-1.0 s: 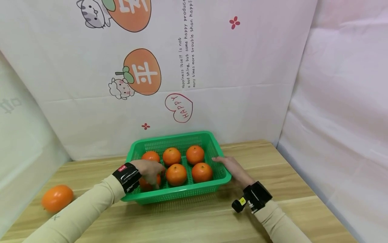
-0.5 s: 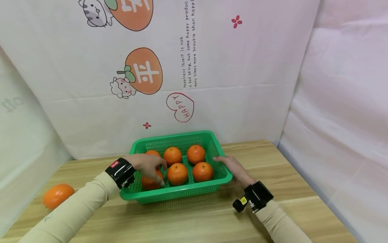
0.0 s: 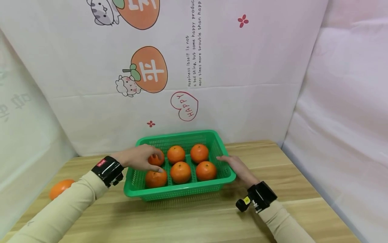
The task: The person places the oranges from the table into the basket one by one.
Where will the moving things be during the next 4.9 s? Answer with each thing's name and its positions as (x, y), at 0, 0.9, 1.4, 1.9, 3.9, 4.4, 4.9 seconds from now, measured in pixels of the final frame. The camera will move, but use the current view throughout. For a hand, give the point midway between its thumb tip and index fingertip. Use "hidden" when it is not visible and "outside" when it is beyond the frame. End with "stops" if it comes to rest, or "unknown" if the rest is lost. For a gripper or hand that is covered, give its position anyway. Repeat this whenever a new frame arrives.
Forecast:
orange: (62, 191) (62, 191) (62, 191) (62, 191) (66, 194) (86, 185) (109, 166)
left hand: (166, 165) (135, 148) (109, 165) (96, 176) (85, 192) (104, 183) (125, 167)

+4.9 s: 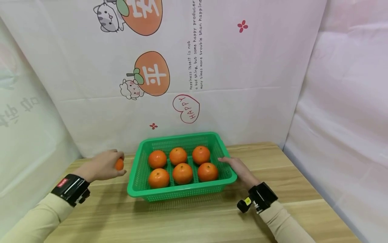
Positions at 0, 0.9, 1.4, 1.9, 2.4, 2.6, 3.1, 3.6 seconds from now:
orange: (113, 165) (154, 152) (162, 158) (167, 162) (167, 164) (168, 166) (168, 168) (169, 170)
left hand: (129, 168) (168, 156) (181, 159) (180, 165) (179, 171) (179, 174) stops

